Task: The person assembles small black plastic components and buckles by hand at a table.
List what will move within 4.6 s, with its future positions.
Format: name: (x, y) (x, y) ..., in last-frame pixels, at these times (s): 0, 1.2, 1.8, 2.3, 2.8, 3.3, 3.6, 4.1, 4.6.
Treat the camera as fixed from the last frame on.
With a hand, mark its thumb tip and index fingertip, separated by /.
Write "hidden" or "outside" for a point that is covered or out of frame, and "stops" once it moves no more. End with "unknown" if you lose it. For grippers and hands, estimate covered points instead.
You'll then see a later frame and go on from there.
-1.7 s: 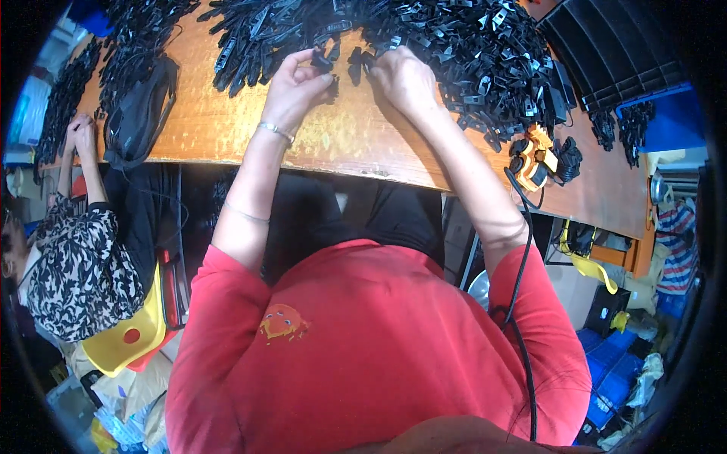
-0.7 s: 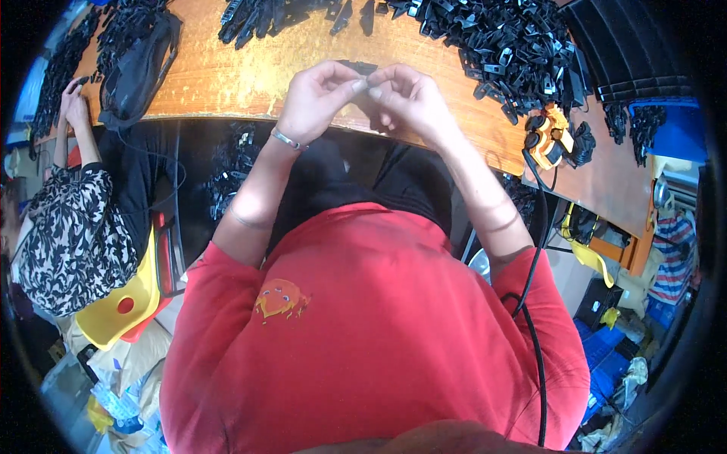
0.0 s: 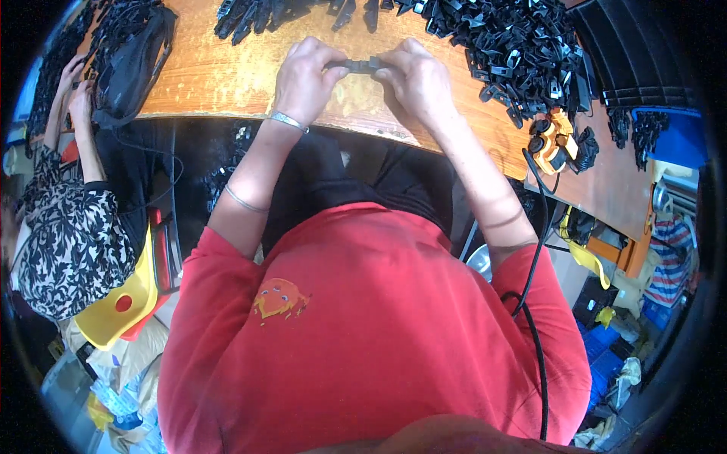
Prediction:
long black plastic lever: (344, 14) (337, 19) (350, 53) (342, 56) (235, 115) hidden hidden hidden hidden
small black buckle clip: hidden hidden (380, 61) (360, 53) hidden hidden hidden hidden hidden
long black plastic lever: (371, 14) (371, 14) (371, 14) (371, 14) (371, 14) (384, 23) (392, 28) (338, 65) (356, 66)
small black buckle clip: hidden hidden hidden hidden hidden hidden (408, 27) (363, 58) (367, 59)
left hand: (345, 70)/(342, 59) (339, 33)/(325, 28) (335, 56)/(337, 43) (334, 62)/(329, 52) (233, 89)/(239, 74) (381, 14)/(381, 11) (377, 37)/(372, 23) (333, 70)/(325, 55) (353, 70)/(351, 64)
right hand: (378, 72)/(380, 59) (368, 48)/(384, 40) (384, 71)/(391, 61) (364, 58)/(368, 49) (388, 32)/(387, 28) (407, 16)/(406, 11) (402, 36)/(417, 28) (365, 46)/(361, 45) (366, 58)/(364, 48)

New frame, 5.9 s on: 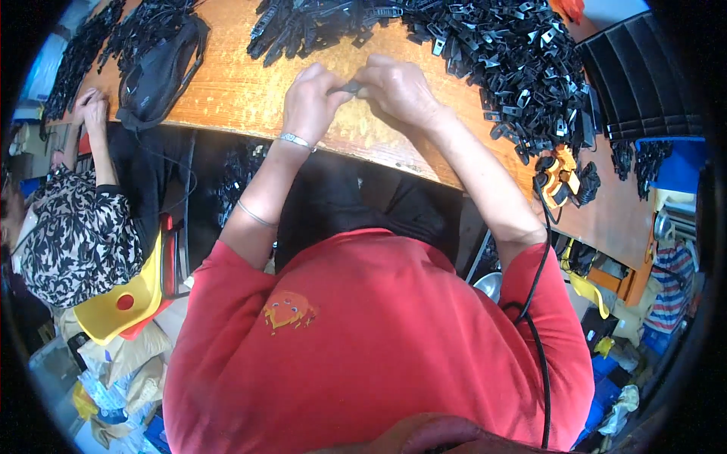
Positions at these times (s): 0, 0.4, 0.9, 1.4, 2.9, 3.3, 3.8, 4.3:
long black plastic lever: hidden hidden hidden (350, 44) (316, 99) (317, 106) (314, 100) (310, 99)
small black buckle clip: hidden hidden hidden hidden (362, 85) (339, 100) (331, 94) hidden
left hand: (345, 97)/(338, 88) (264, 92)/(262, 74) (316, 46)/(313, 26) (325, 61)/(332, 43) (302, 111)/(299, 99) (309, 115)/(305, 102) (308, 110)/(302, 100) (308, 109)/(302, 99)
right hand: (361, 95)/(357, 85) (365, 57)/(365, 50) (369, 67)/(374, 59) (382, 97)/(380, 88) (364, 91)/(367, 81) (342, 107)/(344, 94) (336, 99)/(336, 89) (316, 108)/(323, 96)

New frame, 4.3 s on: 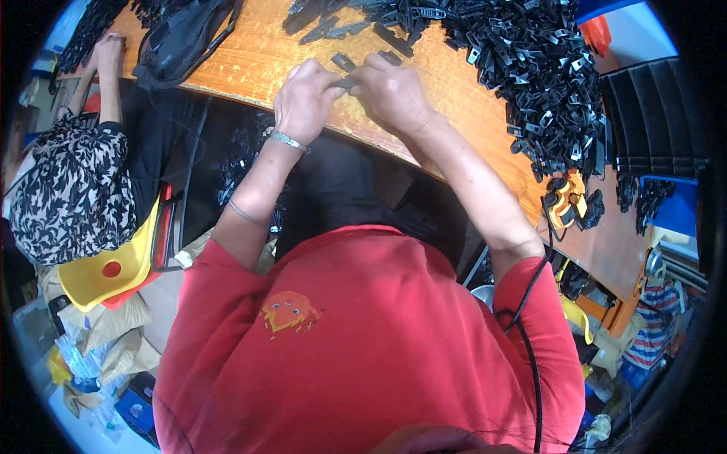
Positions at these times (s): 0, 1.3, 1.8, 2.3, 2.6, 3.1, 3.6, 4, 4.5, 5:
long black plastic lever: (348, 30) (327, 53) (346, 82) (352, 77) (309, 104) hidden hidden hidden hidden hidden
small black buckle clip: (343, 62) hidden (365, 79) (338, 95) (323, 105) hidden hidden hidden hidden hidden
long black plastic lever: hidden (355, 39) (355, 39) (355, 39) (355, 39) (358, 27) (361, 52) (363, 74) (363, 75) (359, 66)
small black buckle clip: (390, 58) (390, 58) (390, 58) (390, 58) (390, 58) (397, 70) (404, 82) (386, 76) (383, 74) (368, 66)
left hand: (339, 92)/(334, 81) (318, 64)/(319, 46) (342, 88)/(340, 75) (347, 84)/(342, 75) (289, 111)/(289, 100) (364, 36)/(349, 22) (374, 58)/(367, 32) (356, 77)/(353, 62) (351, 80)/(347, 69) (352, 74)/(350, 64)
right hand: (348, 92)/(357, 82) (381, 102)/(383, 94) (371, 89)/(373, 74) (365, 84)/(364, 71) (350, 101)/(353, 93) (390, 73)/(394, 70) (405, 90)/(411, 85) (391, 86)/(397, 75) (387, 82)/(391, 69) (370, 73)/(369, 62)

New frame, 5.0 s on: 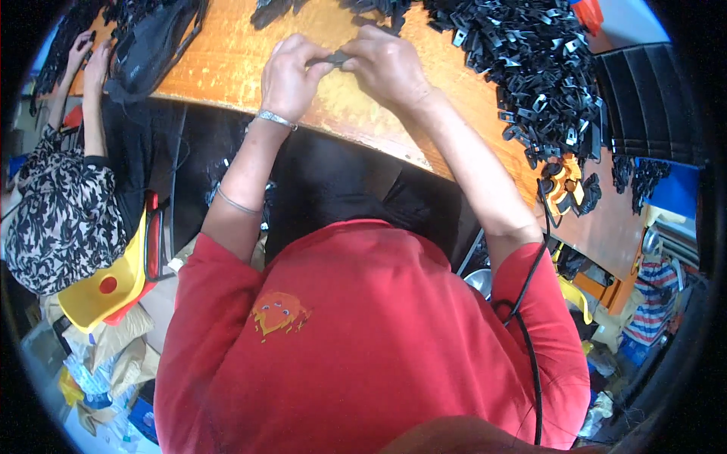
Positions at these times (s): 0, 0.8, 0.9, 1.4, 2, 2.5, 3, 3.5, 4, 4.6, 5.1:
long black plastic lever: (373, 24) (374, 50) (374, 53) (375, 70) (363, 71) (361, 81) (363, 78) hidden hidden hidden hidden
small black buckle clip: hidden hidden hidden (407, 82) (394, 81) (382, 81) (369, 77) hidden hidden hidden hidden
small black buckle clip: hidden hidden hidden hidden hidden hidden hidden hidden (424, 64) (408, 78) (381, 67)
left hand: (328, 67)/(325, 56) (394, 34)/(384, 23) (393, 35)/(377, 28) (365, 77)/(363, 60) (347, 78)/(349, 61) (352, 86)/(349, 73) (354, 83)/(351, 72) (312, 38)/(327, 18) (375, 13)/outside (379, 75)/(377, 57) (366, 78)/(359, 66)
right hand: (346, 65)/(345, 53) (452, 36)/(460, 33) (450, 37)/(455, 33) (434, 74)/(438, 66) (399, 93)/(407, 85) (394, 84)/(403, 73) (370, 85)/(375, 72) (420, 57)/(420, 50) (425, 74)/(426, 58) (411, 90)/(415, 76) (389, 70)/(389, 57)

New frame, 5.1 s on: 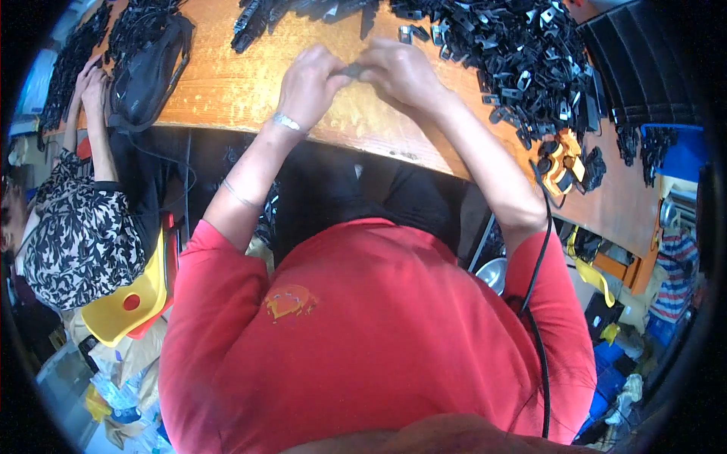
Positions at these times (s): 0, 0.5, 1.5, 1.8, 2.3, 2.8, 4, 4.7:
long black plastic lever: (349, 70) (247, 138) hidden hidden hidden hidden hidden hidden
long black plastic lever: (367, 22) (367, 22) (359, 62) (354, 64) (271, 107) hidden hidden hidden
small black buckle clip: hidden hidden (388, 56) (373, 60) (286, 102) hidden hidden hidden
long black plastic lever: hidden hidden hidden hidden hidden hidden (347, 68) (285, 99)
small black buckle clip: hidden hidden hidden hidden hidden hidden (371, 62) (300, 97)
left hand: (345, 82)/(336, 72) (254, 84)/(251, 76) (348, 68)/(348, 52) (345, 71)/(341, 61) (255, 109)/(258, 98) (353, 20)/(350, 8) (341, 75)/(340, 57) (272, 108)/(273, 96)
right hand: (365, 72)/(364, 59) (395, 46)/(404, 37) (394, 68)/(402, 64) (377, 63)/(379, 52) (352, 71)/(354, 62) (410, 35)/(414, 29) (374, 69)/(378, 58) (329, 77)/(330, 70)

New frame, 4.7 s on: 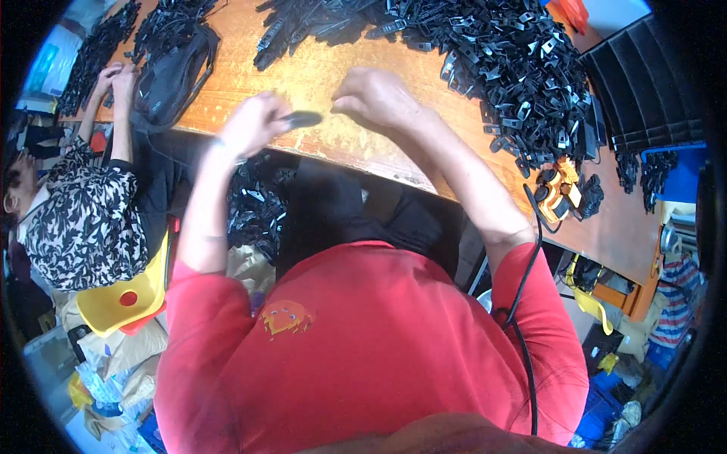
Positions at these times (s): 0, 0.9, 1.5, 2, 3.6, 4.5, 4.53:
long black plastic lever: hidden hidden (388, 67) (388, 67) (388, 67) (355, 98) (355, 98)
left hand: (285, 126)/(286, 115) (343, 45)/(341, 37) (351, 97)/(358, 88) (356, 105)/(374, 96) (346, 74)/(355, 58) (348, 104)/(343, 89) (346, 105)/(341, 90)
right hand: (340, 101)/(341, 94) (370, 78)/(370, 71) (393, 102)/(394, 97) (405, 110)/(411, 104) (443, 72)/(442, 66) (399, 101)/(403, 94) (391, 101)/(395, 91)

